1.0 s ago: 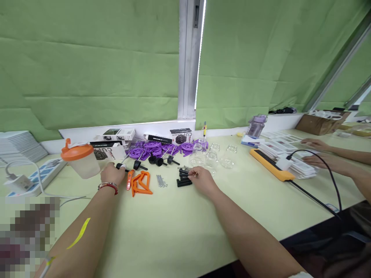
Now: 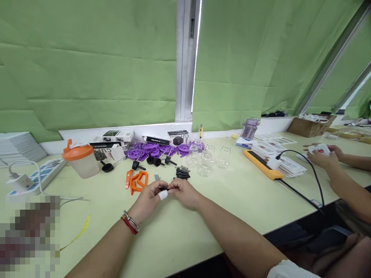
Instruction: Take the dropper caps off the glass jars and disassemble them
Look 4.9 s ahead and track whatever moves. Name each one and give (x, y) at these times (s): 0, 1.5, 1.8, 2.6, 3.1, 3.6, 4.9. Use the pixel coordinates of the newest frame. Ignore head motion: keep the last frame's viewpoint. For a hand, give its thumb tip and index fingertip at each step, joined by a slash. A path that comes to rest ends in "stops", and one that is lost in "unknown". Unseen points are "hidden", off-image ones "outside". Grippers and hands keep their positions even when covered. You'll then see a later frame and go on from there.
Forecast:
black plastic dropper piece: (164, 188) (155, 189) (155, 190) (156, 190) (157, 188) stops
left hand: (167, 193)/(169, 185) (164, 195)/(165, 194) (163, 195)/(166, 194) (163, 196)/(167, 193) (164, 196)/(166, 188) stops
right hand: (169, 192)/(167, 192) (187, 170)/(182, 171) (185, 171)/(180, 171) (182, 171)/(179, 171) (182, 170)/(179, 171) (165, 180)/(164, 181) (163, 186)/(161, 187)

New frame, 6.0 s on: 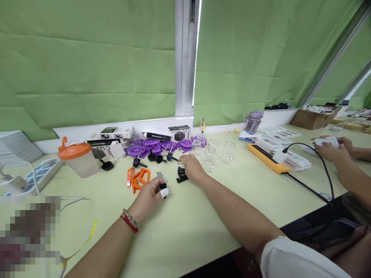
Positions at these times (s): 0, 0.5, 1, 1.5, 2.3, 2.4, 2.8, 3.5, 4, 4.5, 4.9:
right hand: (187, 166)/(178, 163) (187, 170)/(180, 168) (187, 170)/(179, 168) (187, 170)/(179, 169) (187, 167)/(178, 164) (186, 166)/(177, 163) (185, 164)/(176, 162) (177, 163)/(176, 160) (176, 159)/(177, 157) (171, 168)/(169, 163) (167, 178)/(168, 172)

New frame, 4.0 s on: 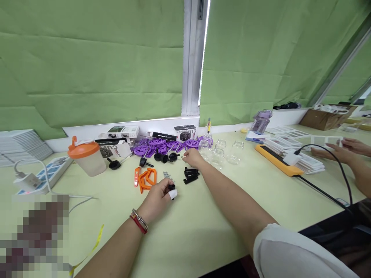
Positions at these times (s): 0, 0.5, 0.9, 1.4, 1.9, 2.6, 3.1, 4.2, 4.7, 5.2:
black plastic dropper piece: (172, 187) (173, 190) (172, 191) (174, 190) (175, 191) (173, 190) (168, 205) (154, 210) (155, 219) (155, 219)
black plastic dropper piece: hidden hidden hidden hidden hidden hidden (190, 181) (190, 181) (188, 183) (174, 191)
left hand: (177, 191)/(174, 190) (176, 192)/(174, 189) (177, 192)/(174, 191) (176, 192)/(175, 190) (177, 192)/(175, 190) (177, 191)/(174, 189) (167, 195)/(165, 193) (150, 198)/(151, 198) (157, 185)/(157, 189) (170, 195)/(174, 186)
right hand: (183, 159)/(184, 157) (180, 168)/(177, 163) (176, 178)/(176, 172) (176, 183)/(173, 179) (176, 185)/(171, 183) (174, 188)/(168, 189) (189, 169)/(183, 169) (195, 171)/(191, 171) (189, 186)/(186, 182) (177, 193)/(176, 192)

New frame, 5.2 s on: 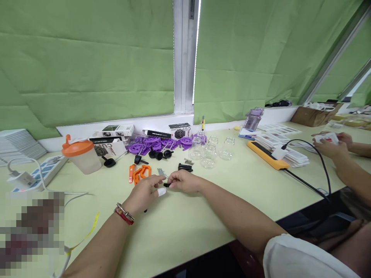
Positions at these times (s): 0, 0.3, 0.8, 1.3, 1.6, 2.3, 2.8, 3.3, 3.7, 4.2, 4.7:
left hand: (163, 189)/(167, 181) (165, 186)/(168, 183) (166, 185)/(164, 188) stops
right hand: (170, 188)/(168, 186) (166, 186)/(166, 186) (187, 159)/(182, 160) (186, 161)/(184, 162) (187, 162)/(185, 163) (178, 161)/(177, 163) (165, 180)/(163, 181) (166, 181)/(164, 183) (166, 181)/(164, 183) (173, 171)/(168, 171) (195, 167)/(188, 162)

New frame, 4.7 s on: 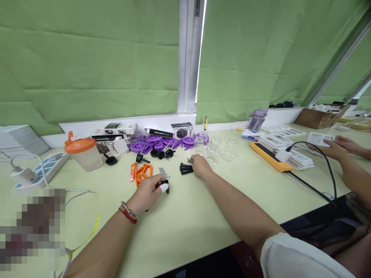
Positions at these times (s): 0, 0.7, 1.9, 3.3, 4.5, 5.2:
right hand: (197, 167)/(190, 162) (197, 166)/(190, 161) (198, 169)/(194, 167) (200, 170)/(196, 168) (186, 162)/(181, 161) (176, 177)/(170, 171)

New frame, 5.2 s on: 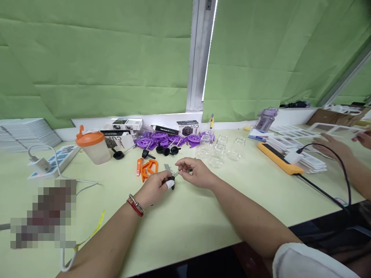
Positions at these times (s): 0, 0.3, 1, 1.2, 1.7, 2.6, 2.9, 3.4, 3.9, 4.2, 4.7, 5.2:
black plastic dropper piece: (172, 181) (172, 182) (172, 182) (172, 182) (172, 183) (169, 188) (164, 195) (158, 199) stops
black plastic dropper piece: hidden hidden hidden hidden hidden (193, 169) (193, 169) (193, 169) (190, 169) (189, 173) (174, 181) (172, 185)
left hand: (173, 182)/(172, 184) (173, 182)/(172, 184) (173, 182)/(173, 183) (173, 182)/(172, 185) (172, 182)/(172, 185) (159, 179)/(162, 175) (152, 189)/(154, 188) (152, 191)/(155, 191) (155, 178)/(153, 182) (162, 175)/(159, 178) (171, 178)/(173, 176) (171, 180)/(173, 179)
right hand: (181, 173)/(176, 167) (178, 172)/(174, 171) (176, 177)/(172, 174) (176, 177)/(171, 177) (175, 178)/(171, 180) (169, 182)/(170, 180) (163, 187)/(164, 185) (157, 189)/(158, 188) (193, 173)/(191, 168) (190, 178)/(189, 174) (177, 172)/(176, 172) (192, 162)/(190, 164)

